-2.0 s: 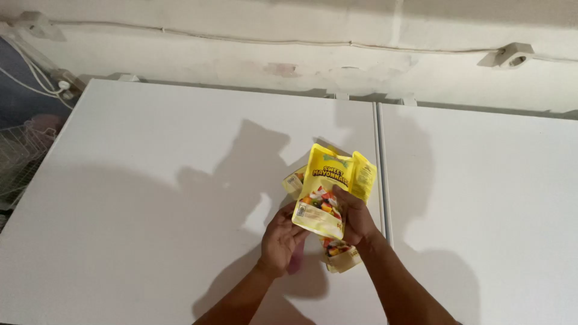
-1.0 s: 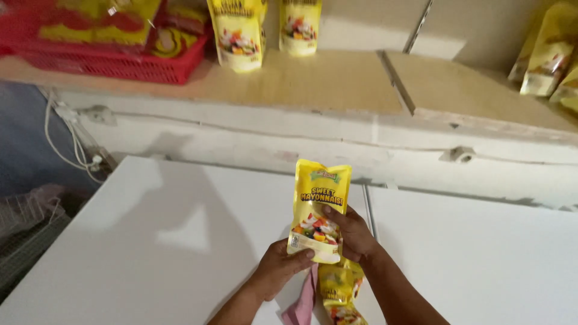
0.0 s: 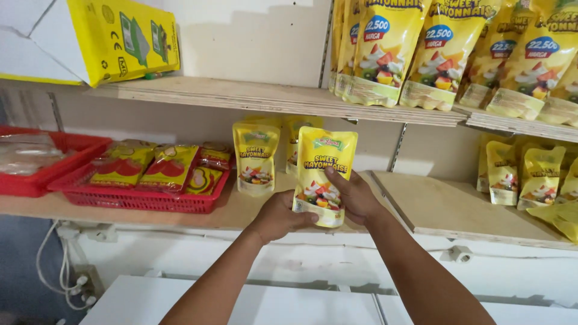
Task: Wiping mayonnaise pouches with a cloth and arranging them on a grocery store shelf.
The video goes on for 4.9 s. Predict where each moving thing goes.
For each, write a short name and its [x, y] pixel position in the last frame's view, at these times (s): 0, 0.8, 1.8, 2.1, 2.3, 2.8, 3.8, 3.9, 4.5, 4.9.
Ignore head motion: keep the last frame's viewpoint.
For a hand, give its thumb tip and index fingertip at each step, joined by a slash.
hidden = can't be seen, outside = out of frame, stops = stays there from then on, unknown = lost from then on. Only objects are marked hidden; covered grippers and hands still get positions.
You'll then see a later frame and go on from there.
yellow mayonnaise pouch: [323, 177] [312, 168] [306, 150] [306, 149] [306, 149] [303, 160] [303, 160] hidden hidden hidden
left hand: [316, 218]/[317, 203] [303, 198]/[294, 185] [302, 154]/[293, 147] [300, 153]/[288, 145] [300, 156]/[290, 148] [318, 199]/[314, 199] outside outside outside outside
right hand: [330, 167]/[318, 166] [315, 193]/[322, 192] [315, 163]/[323, 153] [315, 168]/[327, 147] [314, 171]/[331, 149] [320, 205]/[325, 187] outside outside outside outside

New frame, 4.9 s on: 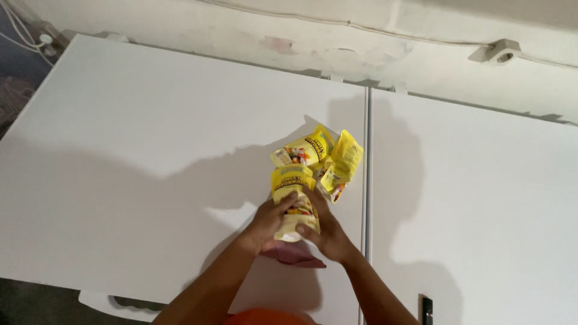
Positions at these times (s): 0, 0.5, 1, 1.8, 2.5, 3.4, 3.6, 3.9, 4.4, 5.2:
yellow mayonnaise pouch: [294, 202] [288, 195] [291, 193] [303, 176] [311, 189] [318, 183] [320, 183] [319, 181] [317, 186] [276, 190]
left hand: [295, 194]/[299, 196] [298, 223]/[268, 180] [282, 220]/[278, 188] [284, 203]/[287, 173] [297, 196]/[311, 191] [314, 216]/[317, 205] [316, 224]/[321, 205] [313, 215]/[317, 210] [317, 228]/[317, 213] [255, 167]/[296, 171]
right hand: [300, 219]/[313, 184] [311, 213]/[304, 203] [305, 221]/[303, 211] [350, 192]/[334, 168] [337, 147]/[315, 150] [343, 152]/[317, 154] [343, 151]/[317, 152] [345, 150]/[319, 151] [341, 151]/[315, 155] [324, 179]/[315, 183]

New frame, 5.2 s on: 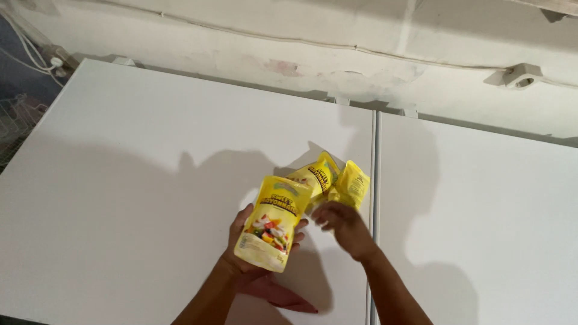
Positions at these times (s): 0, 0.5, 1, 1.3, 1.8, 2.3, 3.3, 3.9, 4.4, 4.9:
yellow mayonnaise pouch: [273, 223] [265, 218] [265, 227] [275, 233] [274, 250] [278, 227] [296, 236] [284, 243] [282, 218] [264, 213]
pink cloth: [278, 293] [301, 239] [278, 202] [285, 192] [245, 210] [231, 232] [305, 199] hidden hidden [314, 209]
left hand: [252, 198]/[295, 203] [245, 208]/[276, 208] [251, 218]/[280, 211] [258, 216]/[289, 215] [248, 211]/[292, 215] [237, 207]/[287, 213] [263, 213]/[301, 199] [306, 202]/[290, 169] [322, 269]/[313, 213] [268, 221]/[281, 211]
right hand: [324, 211]/[315, 214] [307, 243]/[310, 231] [277, 240]/[282, 212] [287, 216]/[298, 181] [273, 238]/[260, 213] [259, 263]/[245, 237] [311, 214]/[312, 199] [305, 227]/[282, 221] [299, 234]/[294, 208] [311, 214]/[318, 197]

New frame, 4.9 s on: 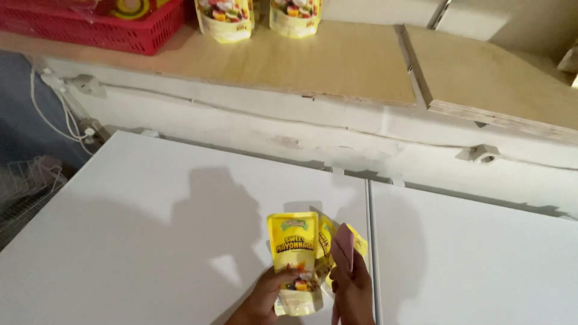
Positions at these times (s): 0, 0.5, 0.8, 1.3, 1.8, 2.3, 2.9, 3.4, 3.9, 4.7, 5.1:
yellow mayonnaise pouch: [294, 262] [306, 212] [312, 153] [306, 44] [292, 11] [280, 4] outside outside outside stops
pink cloth: [342, 255] [348, 201] [362, 132] outside outside [350, 57] [351, 64] [350, 65] [352, 58] [312, 222] [316, 235]
left hand: [297, 270]/[306, 261] [300, 210]/[314, 201] [302, 142]/[317, 143] [299, 15]/[310, 15] [303, 14]/[297, 2] [286, 50]/outside [281, 35]/outside [279, 36]/outside [284, 44]/[254, 29] [302, 232]/[303, 207] [313, 248]/[307, 230]
right hand: [333, 262]/[337, 246] [331, 184]/[323, 171] [349, 117]/[334, 119] outside outside [335, 58]/[345, 51] [331, 62]/[343, 58] [330, 64]/[341, 59] [335, 56]/[343, 53] [313, 237]/[313, 216] [314, 252]/[313, 229]

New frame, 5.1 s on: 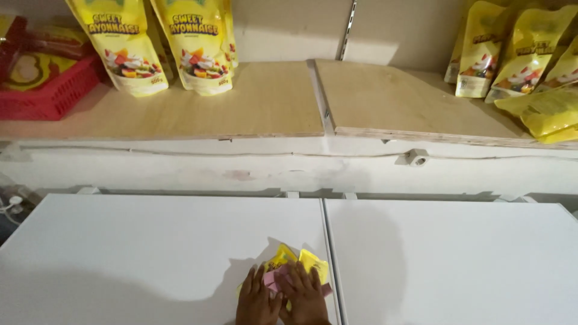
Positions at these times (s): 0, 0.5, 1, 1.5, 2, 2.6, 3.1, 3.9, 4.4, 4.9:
pink cloth: [282, 278] [283, 268] [295, 262] [316, 280] [318, 282] [321, 295] [328, 304] hidden hidden hidden
yellow mayonnaise pouch: [271, 273] [271, 273] [271, 273] [295, 278] [296, 276] [298, 286] [306, 294] hidden hidden hidden
yellow mayonnaise pouch: [312, 274] [312, 274] [312, 274] [313, 292] [312, 288] [313, 288] [313, 294] hidden hidden hidden
bunch of yellow mayonnaise pouches: [502, 52] [502, 52] [502, 52] [502, 52] [502, 52] [502, 52] [502, 52] [502, 52] [546, 52] [542, 56]
right hand: [282, 298]/[278, 272] [283, 279]/[283, 268] [290, 275]/[290, 259] [317, 321]/[314, 283] [319, 323]/[318, 286] [330, 323]/[330, 291] outside/[337, 297] [503, 113]/[536, 82] [522, 70]/outside [529, 63]/[554, 50]

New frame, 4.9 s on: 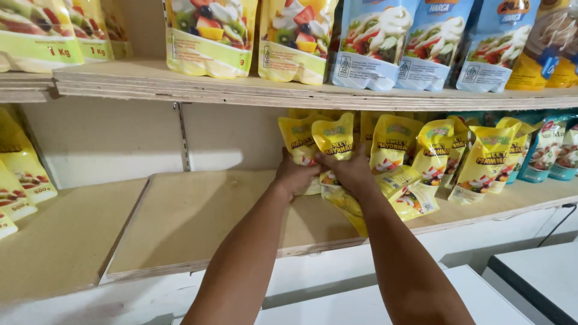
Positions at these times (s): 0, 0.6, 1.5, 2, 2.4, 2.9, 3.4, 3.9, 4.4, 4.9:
bunch of yellow mayonnaise pouches: [320, 152] [318, 155] [304, 157] [272, 225] outside outside outside outside outside hidden
pair of yellow mayonnaise pouches: [396, 196] [396, 196] [396, 196] [396, 196] [396, 196] [396, 196] [396, 196] [396, 196] [394, 196] [388, 206]
left hand: [325, 165]/[302, 143] [320, 169]/[317, 158] [305, 165]/[294, 147] [269, 255]/[253, 217] outside outside outside outside [367, 252]/[350, 192] [388, 245]/[362, 191]
right hand: [320, 155]/[347, 140] [316, 158]/[320, 146] [304, 163]/[310, 146] [281, 247]/[289, 218] outside outside outside [291, 296]/[297, 276] [363, 207]/[384, 180] [370, 208]/[385, 186]

